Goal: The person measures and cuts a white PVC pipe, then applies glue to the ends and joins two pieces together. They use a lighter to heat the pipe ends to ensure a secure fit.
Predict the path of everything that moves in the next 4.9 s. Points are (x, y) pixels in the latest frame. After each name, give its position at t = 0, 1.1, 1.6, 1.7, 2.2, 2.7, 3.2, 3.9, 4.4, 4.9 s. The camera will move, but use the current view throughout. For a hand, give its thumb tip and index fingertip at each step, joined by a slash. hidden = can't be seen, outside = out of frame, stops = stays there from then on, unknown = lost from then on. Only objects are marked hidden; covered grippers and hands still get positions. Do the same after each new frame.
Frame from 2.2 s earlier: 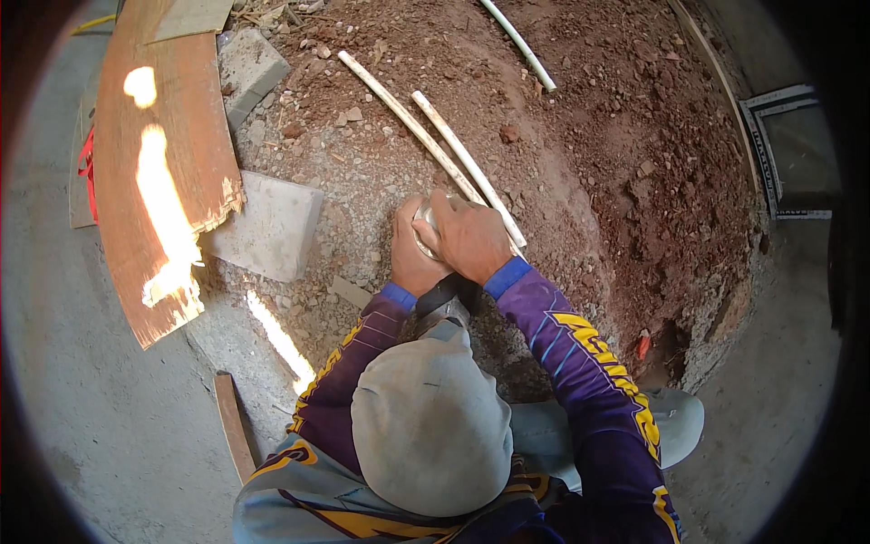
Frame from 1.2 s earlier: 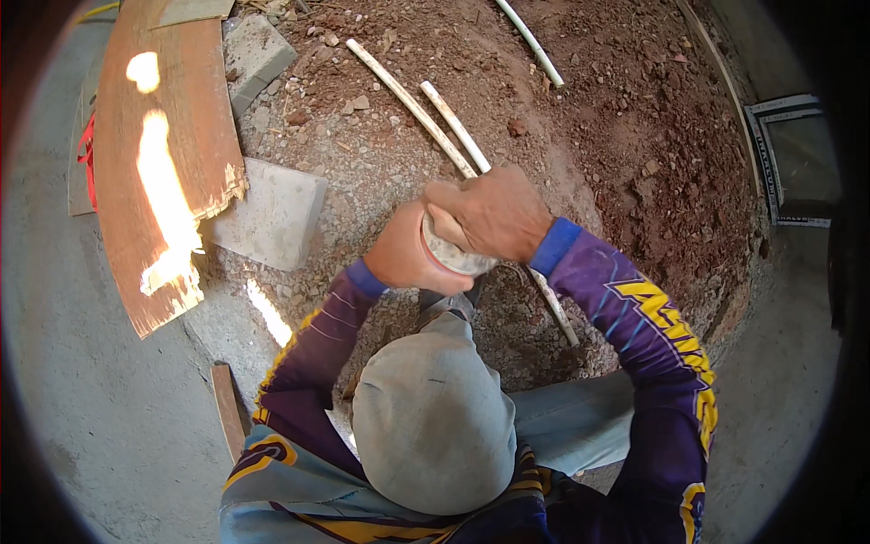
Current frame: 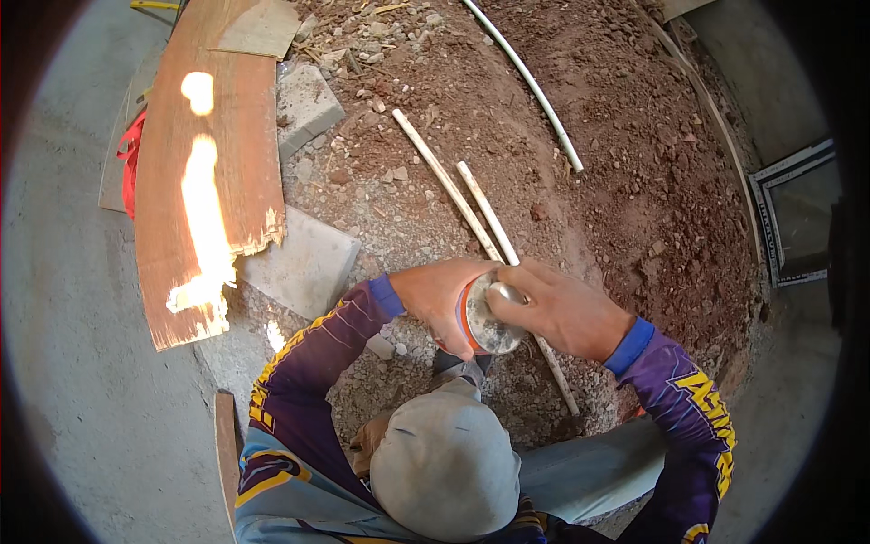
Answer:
metal glue can: (489, 316) (491, 295) (478, 274) (430, 251) (411, 251) stops
white glue cap with brush: (500, 295) (495, 278) (480, 259) (424, 240) (403, 247) stops
yellow lighter: hidden hidden hidden hidden hidden hidden hidden hidden (613, 484) (497, 296)
left hand: (469, 355)/(510, 297) (498, 322)/(499, 255) (488, 311)/(472, 242) (449, 281)/(418, 222) (444, 289)/(420, 252) (535, 467)/(564, 478) (538, 469)/(558, 474) (539, 473)/(566, 477) (569, 380)/(584, 369) (434, 268)/(387, 230)
right hand: (521, 316)/(498, 292) (512, 297)/(502, 261) (554, 292)/(542, 253) (609, 305)/(618, 270) (531, 511)/(538, 515) (546, 501)/(540, 497) (548, 490)/(540, 497) (552, 495)/(550, 499) (619, 499)/(621, 499) (467, 241)/(468, 237)

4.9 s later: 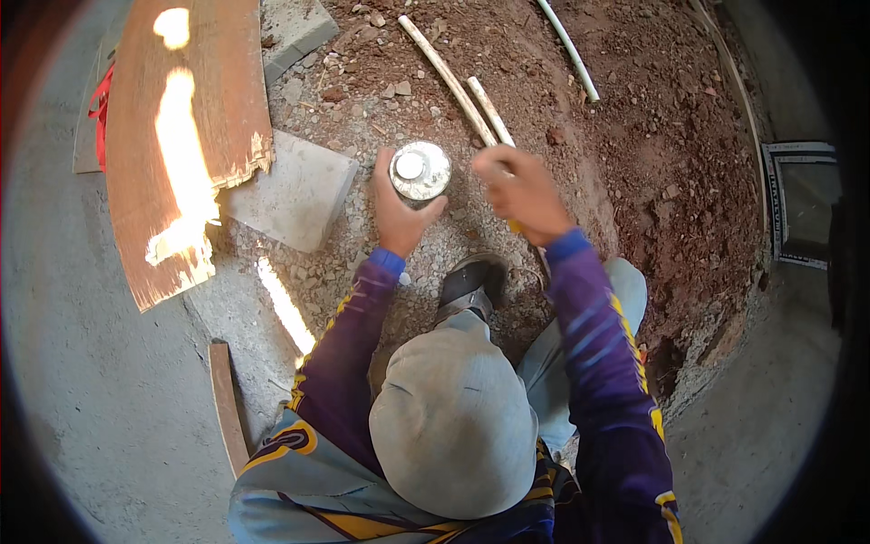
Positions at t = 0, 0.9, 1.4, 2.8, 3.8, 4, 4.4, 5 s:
white glue cap with brush: (411, 166) (444, 170) (460, 159) (721, 179) (663, 174) (663, 173) (651, 179) (652, 202)
short white PVC pipe: (493, 117) (493, 117) (485, 112) (545, 75) (452, 151) (452, 152) (448, 151) (447, 143)
yellow lighter: (514, 223) hidden hidden (682, 246) (704, 223) (708, 221) (704, 221) (700, 233)
left hand: (439, 191)/(387, 149) (445, 197)/(399, 139) (519, 239)/(521, 220) (544, 121)/(541, 100) (419, 178)/(423, 144) (417, 177)/(422, 147) (417, 180)/(419, 144) (407, 175)/(409, 133)
right hand: (481, 160)/(480, 156) (448, 186)/(447, 156) (462, 175)/(470, 148) (746, 198)/(708, 165) (655, 211)/(671, 149) (657, 215)/(670, 152) (646, 222)/(654, 158) (638, 247)/(655, 185)

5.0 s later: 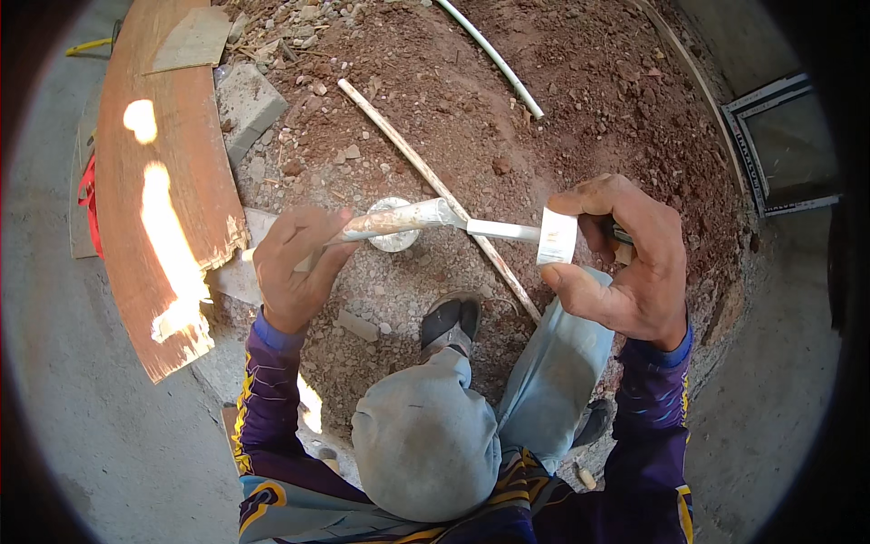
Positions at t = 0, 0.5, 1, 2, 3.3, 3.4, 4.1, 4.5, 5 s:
white glue cap with brush: (545, 235) (553, 229) (415, 219) (378, 220) stops
short white PVC pipe: (353, 228) (333, 233) (294, 258) (325, 250) (325, 246) (325, 240) (585, 202) (596, 214) (717, 262)
longer stained white PVC pipe: (443, 192) (443, 192) (443, 192) (443, 192) (443, 192) (443, 192) (511, 262) (618, 300) (687, 329)
yellow lighter: (621, 245) (620, 244) (553, 245) (480, 247) (445, 275) (445, 276) (464, 286) stops
left hand: (352, 245)/(343, 211) (337, 244)/(338, 221) (300, 270)/(285, 245) (337, 256)/(327, 230) (324, 253)/(320, 229) (321, 251)/(318, 228) (575, 216)/(578, 192) (582, 230)/(588, 203) (711, 278)/(711, 255)
right hand: (554, 276)/(563, 210) (561, 263)/(568, 206) (422, 230)/(421, 204) (483, 224)/(475, 199) (457, 263)/(462, 248) (459, 267)/(465, 247) (552, 380)/(565, 364) (612, 364)/(612, 361) (683, 338)/(691, 320)

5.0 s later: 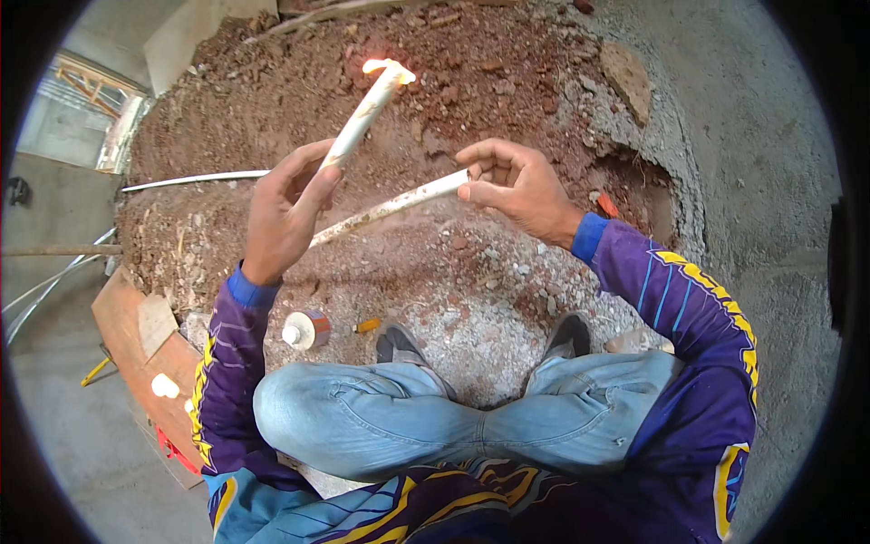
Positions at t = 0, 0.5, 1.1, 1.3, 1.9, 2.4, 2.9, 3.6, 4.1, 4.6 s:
short white PVC pipe: (340, 150) (414, 155) (405, 137) (513, 121) (652, 131) (651, 143) (616, 124) (567, 150) (579, 141) (576, 187)
longer stained white PVC pipe: (367, 216) (395, 175) (383, 172) (428, 148) (375, 265) (371, 276) stops
left hand: (336, 170)/(341, 150) (410, 130)/(423, 132) (369, 116)/(397, 106) (441, 146)/(445, 128) (475, 259)/(475, 251) outside (441, 517)/(453, 507) (436, 529)/(438, 514) (495, 263)/(495, 247) (533, 129)/(548, 124)
right hand: (464, 191)/(463, 167) (445, 175)/(440, 146) (402, 148)/(401, 135) (509, 116)/(502, 114) (650, 139)/(644, 123) (642, 144)/(640, 127) (621, 136)/(617, 121) (575, 159)/(580, 155) (594, 159)/(593, 154) (584, 181)/(568, 183)

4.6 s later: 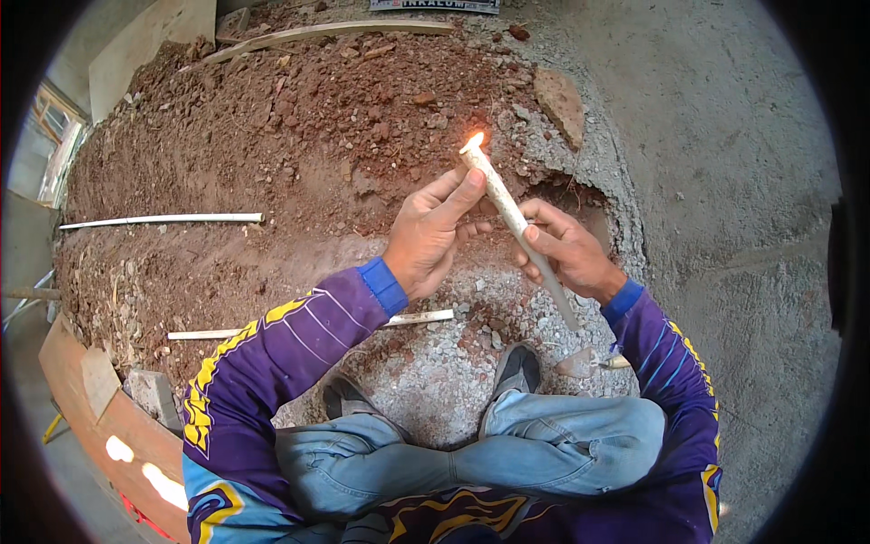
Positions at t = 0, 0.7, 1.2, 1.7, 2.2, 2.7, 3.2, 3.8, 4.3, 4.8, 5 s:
short white PVC pipe: (521, 231) (511, 248) (516, 251) (517, 253) (517, 257) (524, 258) (542, 245) (596, 176) (644, 121) (637, 122) (634, 125)
left hand: (475, 176)/(489, 167) (469, 191)/(485, 186) (482, 197)/(490, 191) (468, 182)/(484, 175) (475, 194)/(486, 182) (479, 197)/(491, 186) (469, 175)/(481, 178) (488, 123)/(494, 128) (539, 102)/(546, 87) (539, 107)/(540, 75) (535, 114)/(538, 79)
right hand: (528, 224)/(510, 226) (519, 237)/(501, 239) (518, 240)/(504, 241) (517, 242)/(505, 245) (519, 241)/(503, 249) (530, 235)/(506, 250) (568, 254)/(544, 235) (629, 200)/(598, 160) (716, 141)/(674, 121) (710, 136)/(676, 137) (704, 136)/(673, 141)

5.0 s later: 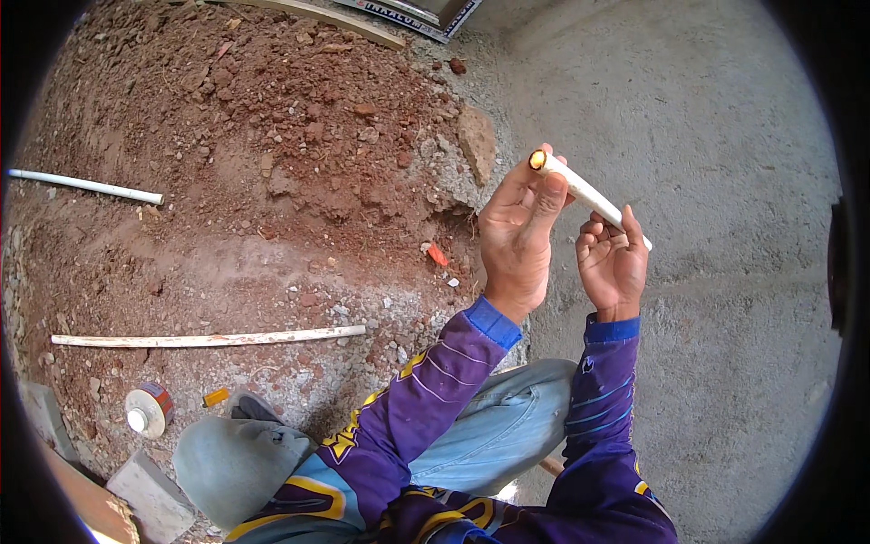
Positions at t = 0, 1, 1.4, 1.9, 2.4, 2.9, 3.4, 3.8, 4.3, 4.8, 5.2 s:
short white PVC pipe: (594, 199) (588, 191) (577, 185) (568, 182) (570, 184) (584, 174) (576, 186) (564, 182) (564, 186) stops
left hand: (555, 184)/(547, 150) (517, 158)/(510, 142) (531, 162)/(525, 146) (503, 160)/(497, 138) (510, 164)/(500, 142) (543, 168)/(535, 140) (550, 182)/(536, 150) (550, 182)/(539, 161) (554, 186)/(541, 154) (536, 176)/(525, 149) (545, 180)/(531, 153)
right hand: (631, 210)/(607, 209) (595, 191)/(582, 183) (582, 181)/(568, 178) (583, 182)/(568, 175) (584, 187)/(570, 179) (617, 187)/(602, 179) (617, 194)/(595, 195) (580, 205)/(600, 200) (565, 205)/(578, 189) (559, 209)/(570, 193) (565, 212)/(573, 194)

